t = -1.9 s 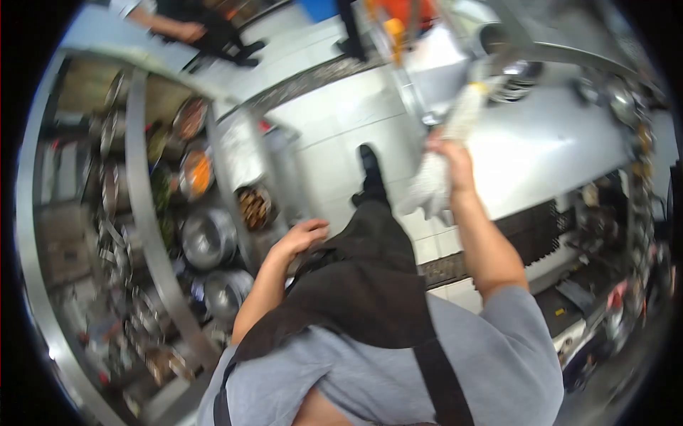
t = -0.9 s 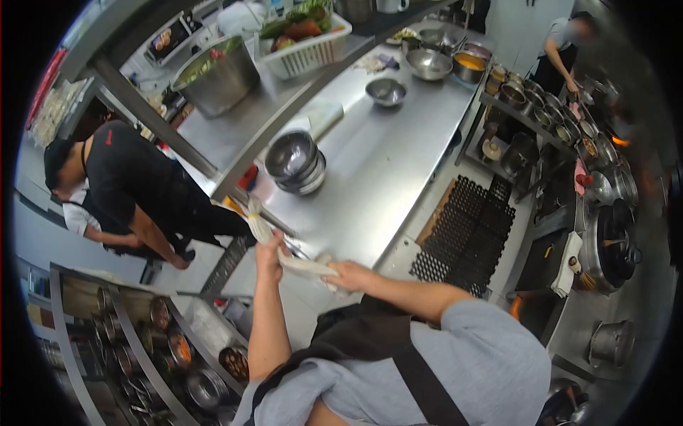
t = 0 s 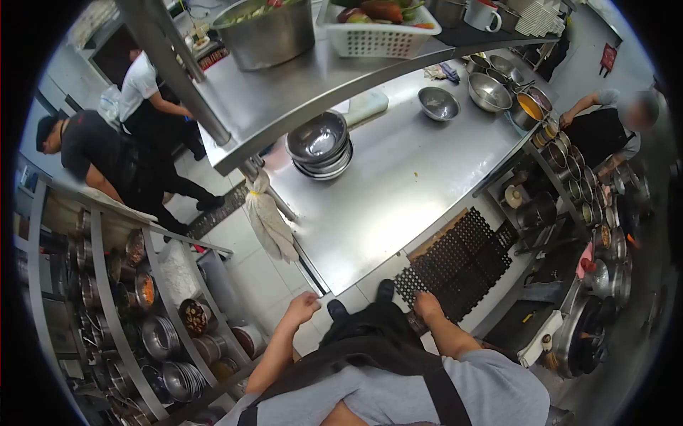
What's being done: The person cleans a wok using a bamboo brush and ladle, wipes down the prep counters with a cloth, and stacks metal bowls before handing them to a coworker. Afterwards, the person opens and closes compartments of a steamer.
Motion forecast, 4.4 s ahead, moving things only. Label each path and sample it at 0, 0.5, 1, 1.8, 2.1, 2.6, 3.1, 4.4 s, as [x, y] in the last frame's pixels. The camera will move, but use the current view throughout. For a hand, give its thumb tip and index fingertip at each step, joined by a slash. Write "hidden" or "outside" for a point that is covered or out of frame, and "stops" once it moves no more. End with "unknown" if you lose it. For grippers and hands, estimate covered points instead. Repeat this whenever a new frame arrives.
purple cloth: [449, 72] [449, 72] [449, 72] hidden hidden [420, 103] [474, 121] [391, 165]
left hand: [317, 303]/[315, 295] [407, 237]/[404, 232] [463, 132]/[461, 129] [451, 78]/[448, 74] [430, 64]/[425, 60] [410, 67]/[400, 61] [468, 90]/[461, 85] [381, 161]/[363, 157]
right hand: [417, 298]/[414, 294] [480, 265]/[478, 262] [520, 257]/[519, 258] [520, 227]/[519, 228] [524, 199]/[523, 198] [528, 193]/[525, 192] [494, 126]/[486, 117] [395, 106]/[396, 107]

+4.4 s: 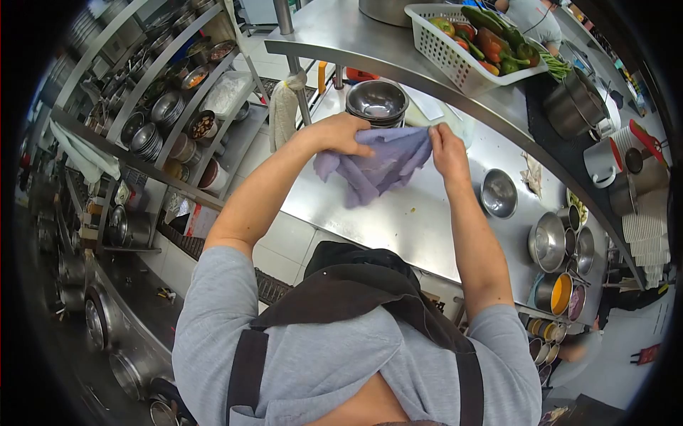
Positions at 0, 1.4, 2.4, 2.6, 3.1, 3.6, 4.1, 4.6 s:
purple cloth: [376, 160] [377, 171] [305, 177] [306, 179] [367, 198] [405, 184] [432, 212] [435, 210]
small metal bowl: [498, 193] [498, 193] [498, 201] [497, 232] [483, 296] [474, 314] [419, 301] [412, 291]
left hand: [367, 145]/[364, 132] [382, 160]/[376, 145] [310, 195]/[304, 176] [313, 196]/[307, 179] [376, 210]/[370, 194] [400, 178]/[396, 159] [406, 215]/[425, 211] [407, 216]/[424, 203]
right hand: [431, 128]/[435, 132] [425, 277]/[428, 271] [487, 220]/[492, 222] [484, 252]/[489, 254] [471, 318]/[478, 314] [468, 339]/[474, 332] [417, 326]/[423, 319] [411, 315]/[417, 307]

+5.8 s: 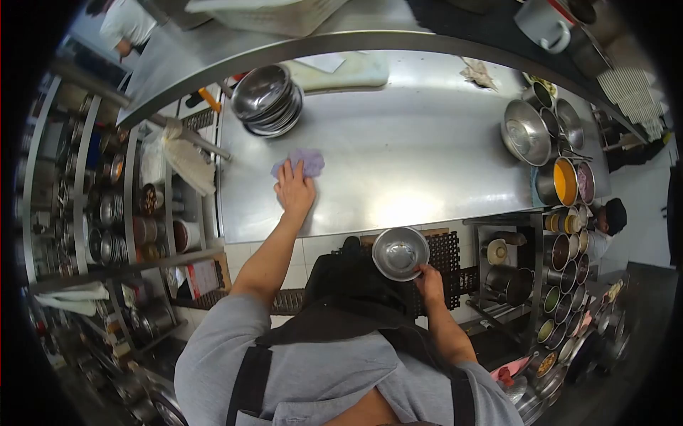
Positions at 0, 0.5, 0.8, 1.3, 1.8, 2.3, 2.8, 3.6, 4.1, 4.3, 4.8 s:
purple cloth: [301, 164] [439, 234] [419, 111] [448, 163] [468, 209] [464, 145] [510, 203] [223, 258] [369, 242] [463, 227] [512, 228]
small metal bowl: [400, 253] [434, 255] [454, 249] [461, 249] [473, 241] [504, 266] [503, 260] [445, 252] [485, 264] [510, 277] [516, 288]
left hand: [309, 176]/[305, 158] [432, 229]/[448, 223] [429, 108]/[429, 93] [405, 57]/[408, 49] [470, 207]/[485, 209] [483, 155]/[489, 143] [516, 212]/[526, 206] [229, 258]/[223, 254] [381, 236]/[374, 224] [477, 220]/[477, 214] [528, 230]/[530, 219]
right hand: [416, 277]/[418, 267] [446, 275]/[449, 265] [465, 275]/[467, 264] [467, 273]/[471, 265] [482, 265]/[486, 257] [508, 289]/[512, 280] [509, 281]/[512, 273] [467, 271]/[463, 262] [501, 282]/[501, 275] [520, 296]/[521, 289] [520, 309]/[523, 301]

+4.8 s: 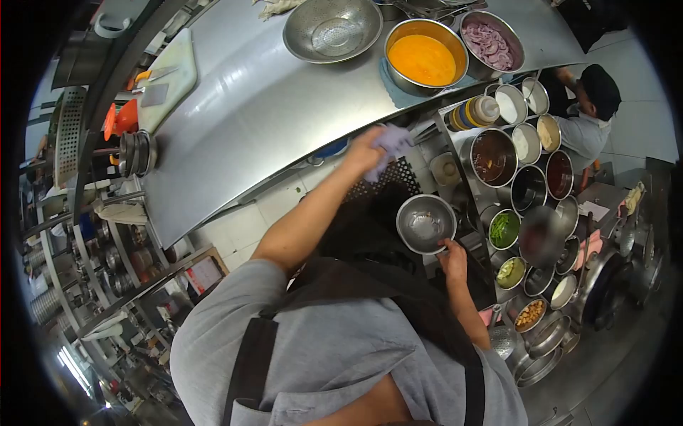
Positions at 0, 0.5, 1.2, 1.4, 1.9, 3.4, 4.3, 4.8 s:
purple cloth: [390, 146] [242, 236] [211, 147] [204, 120] stops
small metal bowl: [426, 224] [403, 193] [381, 249] [363, 270] [382, 269] [399, 229] stops
left hand: [383, 147]/[387, 129] [243, 231]/[243, 226] [231, 137]/[237, 120] [277, 174]/[290, 163] [323, 202]/[334, 192] [367, 111]/[366, 109] [367, 124]/[367, 120] [368, 119]/[366, 115]
right hand: [439, 253]/[442, 241] [425, 218]/[426, 206] [376, 273]/[384, 269] [353, 291]/[361, 287] [372, 293]/[380, 289] [397, 250]/[402, 244] stops

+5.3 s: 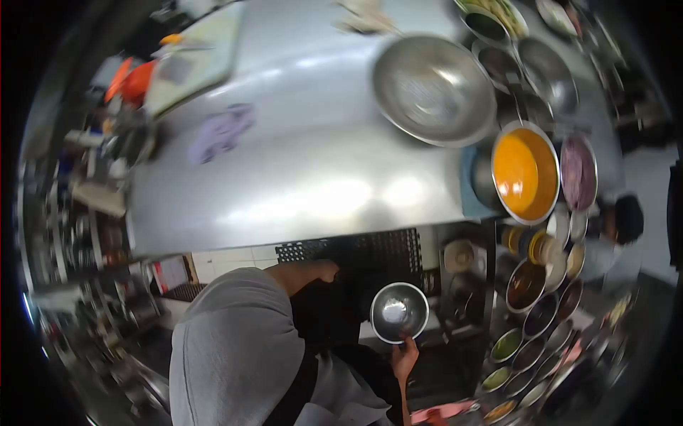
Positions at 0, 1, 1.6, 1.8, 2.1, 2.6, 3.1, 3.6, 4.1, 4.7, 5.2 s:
purple cloth: [221, 133] [221, 133] [221, 133] [221, 133] [221, 133] [221, 133] [221, 133] [221, 133] [221, 133] [221, 133] [217, 146]
small metal bowl: [399, 312] [265, 277] [196, 258] [174, 251] [127, 221] [101, 279] [93, 262] [89, 243] [89, 204] [99, 204] [98, 226]
stack of metal bowls: [132, 141] [132, 141] [129, 142] [126, 166] [130, 228] [123, 271] [93, 270] [86, 246] [87, 205] [97, 208] [96, 227]
left hand: [333, 275]/[335, 269] [132, 198]/[137, 195] [131, 172]/[135, 160] [132, 197]/[134, 183] [133, 247]/[137, 238] [127, 286]/[128, 276] [97, 281]/[100, 276] [89, 257]/[92, 253] [87, 217]/[90, 213] [95, 217]/[100, 213] [98, 237]/[102, 234]
right hand: [395, 340]/[401, 333] [288, 316]/[283, 305] [211, 295]/[209, 283] [191, 286]/[187, 273] [146, 252]/[138, 239] [107, 277]/[99, 271] [93, 255]/[90, 247] [111, 227]/[111, 218] [107, 224]/[110, 219] [128, 220]/[131, 218] [209, 128]/[222, 119]

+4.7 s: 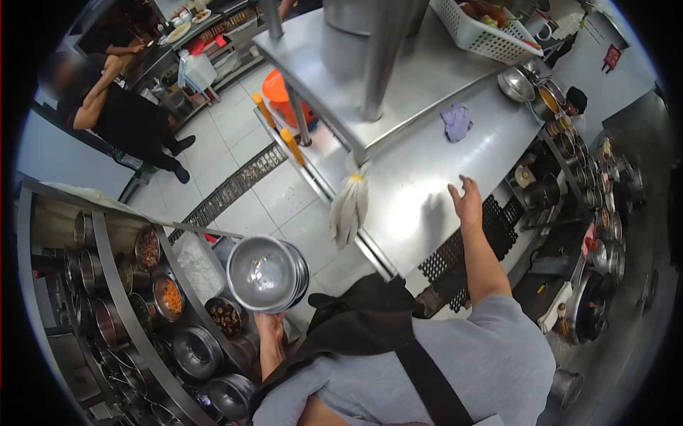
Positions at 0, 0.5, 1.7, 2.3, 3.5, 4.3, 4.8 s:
purple cloth: [456, 121] [452, 128] [429, 150] [376, 150] [405, 250] [388, 257] [394, 150]
small metal bowl: [261, 273] [295, 294] [320, 303] [320, 299] [339, 286] [294, 265] [217, 220]
stack of metal bowls: [270, 275] [316, 280] [333, 306] [335, 292] [341, 291] [301, 275] [238, 233]
left hand: [264, 295]/[264, 289] [309, 307]/[307, 302] [328, 326]/[327, 319] [327, 316]/[326, 312] [329, 307]/[326, 300] [303, 298]/[297, 289] [247, 259]/[247, 249]
right hand: [451, 184]/[462, 174] [450, 114]/[457, 108] [434, 159]/[429, 148] [393, 156]/[383, 151] [414, 243]/[403, 233] [402, 247]/[385, 242] [418, 183]/[413, 176]

